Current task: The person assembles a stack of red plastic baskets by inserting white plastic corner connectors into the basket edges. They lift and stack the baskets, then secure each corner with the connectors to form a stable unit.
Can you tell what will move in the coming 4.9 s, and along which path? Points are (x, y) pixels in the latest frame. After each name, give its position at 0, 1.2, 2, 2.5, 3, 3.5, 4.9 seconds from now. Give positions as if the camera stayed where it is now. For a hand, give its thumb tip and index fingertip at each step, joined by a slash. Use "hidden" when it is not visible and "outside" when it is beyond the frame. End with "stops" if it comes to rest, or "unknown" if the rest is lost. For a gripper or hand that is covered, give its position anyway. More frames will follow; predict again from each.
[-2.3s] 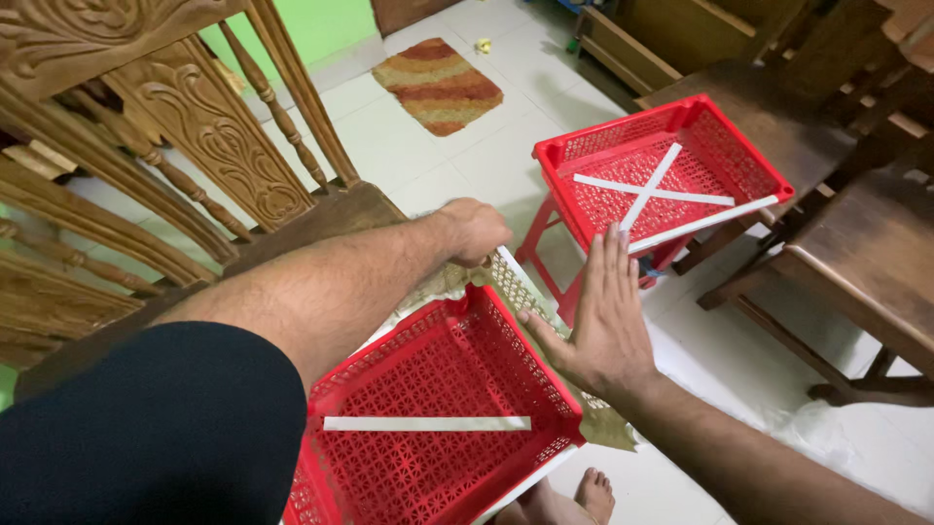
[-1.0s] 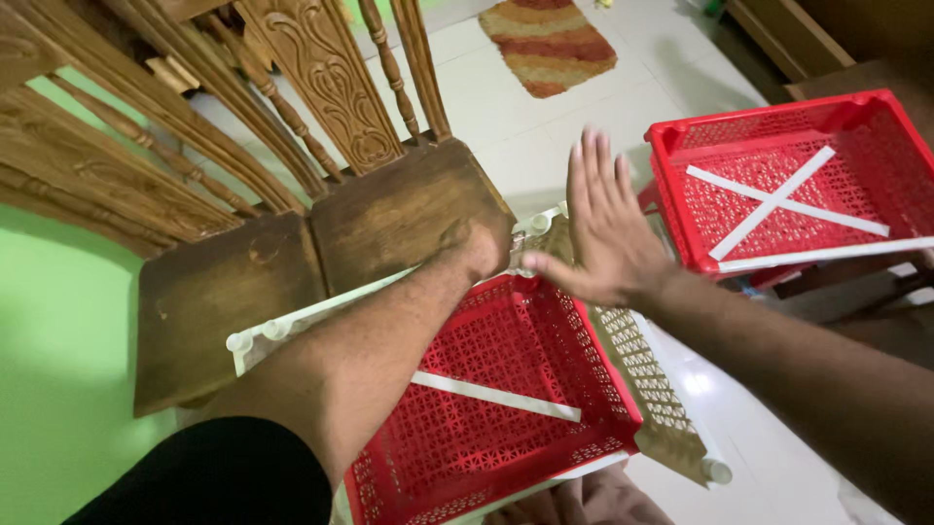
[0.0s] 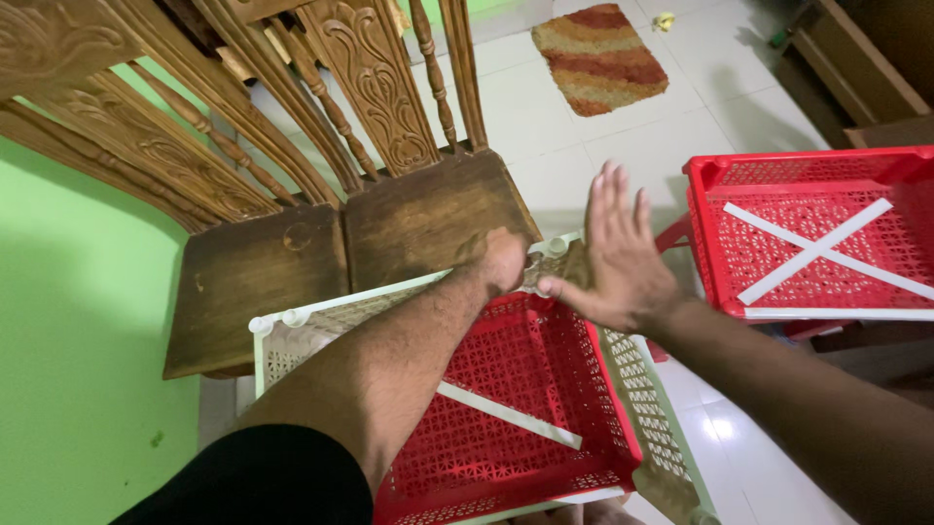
right hand: (540, 282)/(606, 176) (562, 390)/(617, 282) (568, 434)/(639, 322) (592, 442)/(663, 344) (596, 395)/(687, 295) (591, 410)/(676, 332) (687, 377)/(679, 409)

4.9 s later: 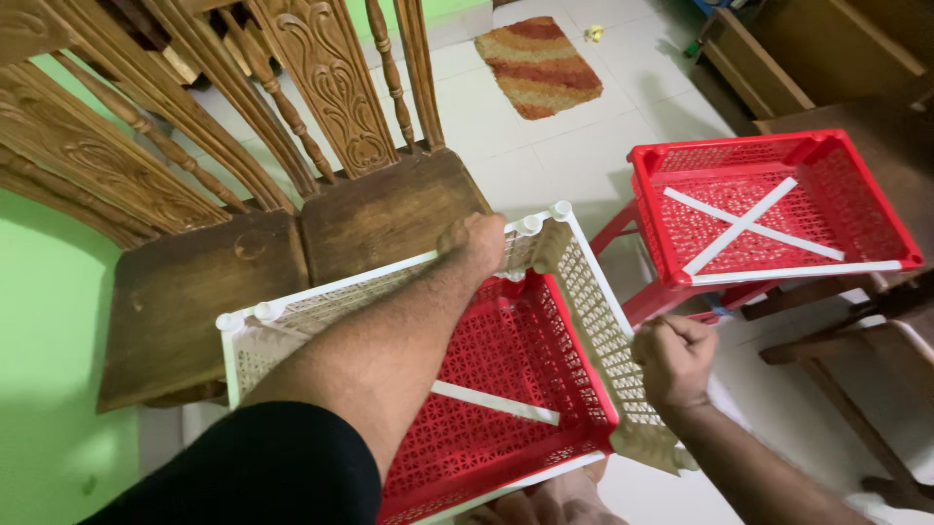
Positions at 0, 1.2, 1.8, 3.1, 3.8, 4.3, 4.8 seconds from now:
right hand: (657, 323)/(652, 352) (612, 226)/(619, 254) (609, 180)/(622, 203) (547, 249)/(627, 202) (533, 257)/(614, 191) (550, 264)/(618, 199) (544, 253)/(605, 183)

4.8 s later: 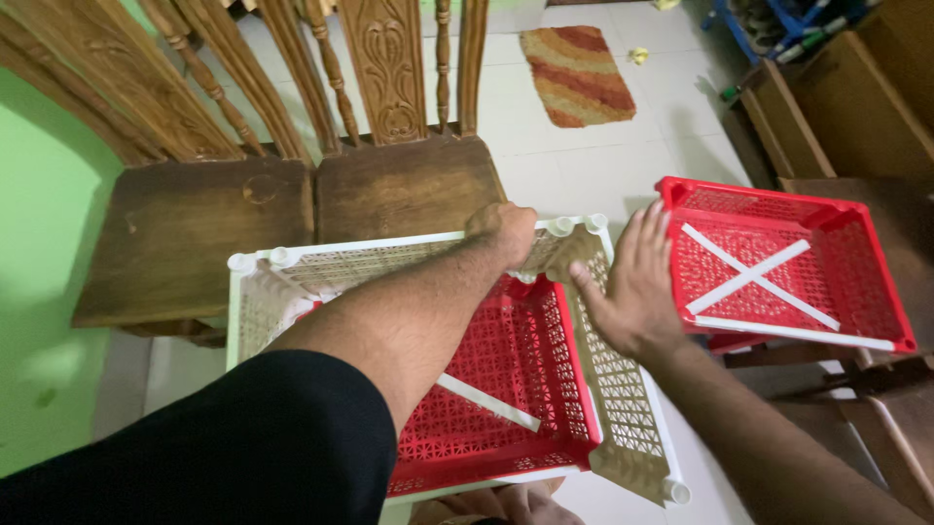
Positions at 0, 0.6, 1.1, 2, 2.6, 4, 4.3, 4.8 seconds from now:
red basket rack with white lattice panels: (455, 379) (454, 385) (453, 384) (459, 383) (455, 383) (454, 376) (452, 378) (437, 370)
left hand: (520, 242)/(515, 237) (512, 254)/(516, 243) (517, 251)/(516, 244) (529, 216)/(519, 218) (521, 243)/(521, 238) (519, 243)/(515, 236) (513, 243)/(517, 234) (532, 242)/(531, 218)
right hand: (571, 262)/(644, 208) (583, 206)/(710, 157) (593, 194)/(718, 159) (582, 204)/(691, 178) (587, 203)/(706, 164) (595, 284)/(704, 240) (605, 293)/(708, 254) (605, 333)/(715, 286)

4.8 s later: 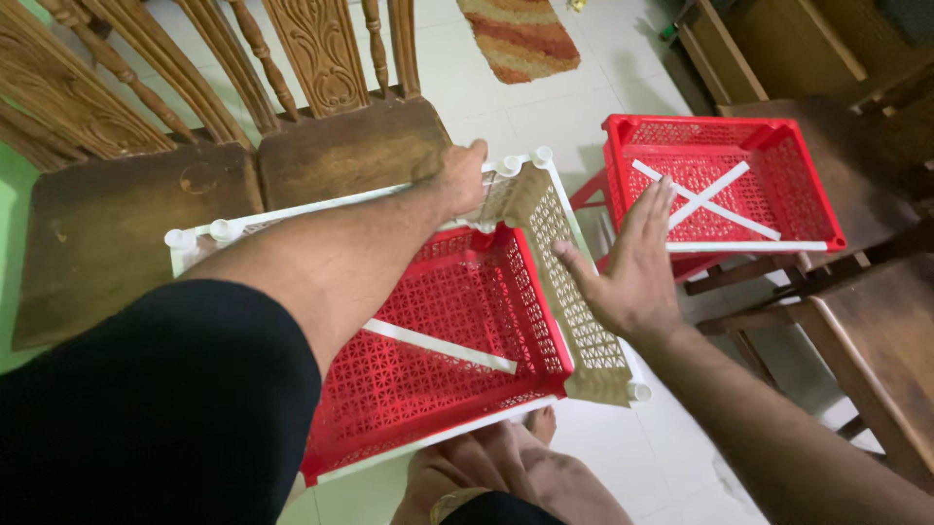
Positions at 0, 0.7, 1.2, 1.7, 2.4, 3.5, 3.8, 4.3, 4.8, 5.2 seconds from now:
left hand: (480, 186)/(477, 162) (367, 358)/(313, 329) (228, 384)/(105, 367) (221, 399)/(212, 389) (296, 243)/(281, 158) (298, 252)/(290, 173) (295, 252)/(292, 173) stops
right hand: (557, 256)/(653, 196) (535, 290)/(602, 200) (548, 256)/(624, 165) (544, 276)/(621, 207) (559, 249)/(641, 188) (527, 199)/(609, 116) (503, 232)/(562, 157) (651, 149)/(652, 166) (664, 223)/(665, 248) (639, 236)/(627, 264)

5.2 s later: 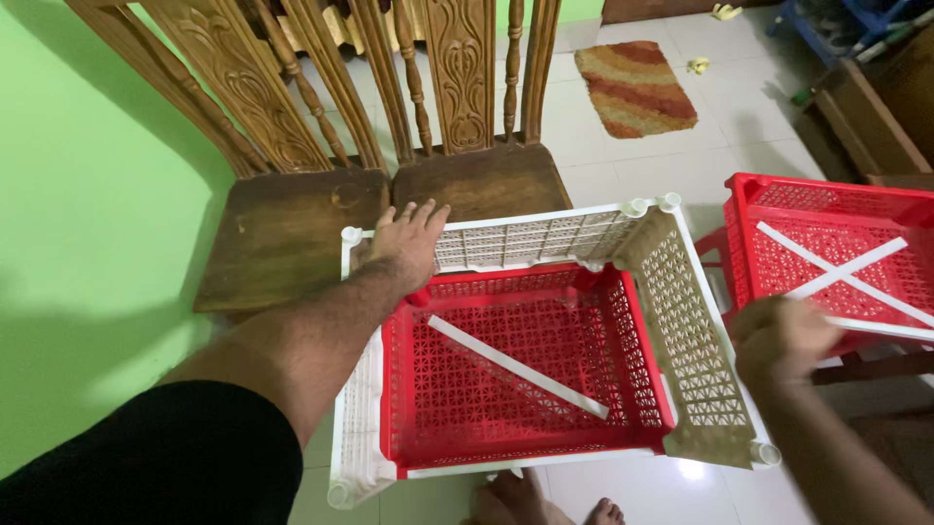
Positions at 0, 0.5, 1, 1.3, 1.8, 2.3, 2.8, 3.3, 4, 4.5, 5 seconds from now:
left hand: (436, 269)/(443, 204) (431, 270)/(441, 207) (422, 268)/(439, 210) (429, 273)/(435, 209) (395, 351)/(324, 302) (347, 425)/(337, 411) (365, 422)/(339, 410) (386, 276)/(346, 221) (375, 233)/(373, 239) (377, 240)/(378, 238) (381, 246)/(378, 244)
right hand: (784, 297)/(767, 324) (756, 255)/(748, 280) (737, 199)/(730, 222) (734, 240)/(727, 260) (717, 365)/(726, 368) (726, 405)/(721, 410) (716, 398)/(716, 403) (660, 259)/(681, 208) (655, 212)/(631, 208) (651, 215)/(632, 209) (525, 170)/(541, 119)

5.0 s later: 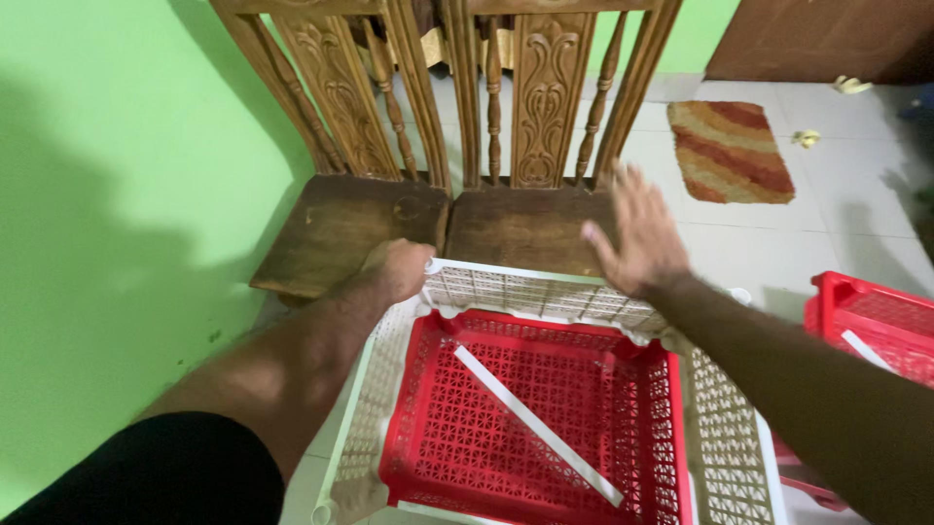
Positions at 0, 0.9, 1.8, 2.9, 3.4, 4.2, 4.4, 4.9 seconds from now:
red basket rack with white lattice panels: (537, 408) (539, 406) (534, 412) (537, 404) (548, 371) stops
left hand: (430, 272)/(428, 269) (432, 266)/(434, 266) (430, 266)/(434, 266) (439, 251)/(439, 257) (511, 278)/(491, 227) (858, 423)/(831, 398) (857, 438)/(818, 410) (810, 418)/(793, 418)
right hand: (585, 236)/(614, 187) (444, 275)/(475, 199) (597, 214)/(604, 240) (624, 267)/(631, 293) outside outside outside outside

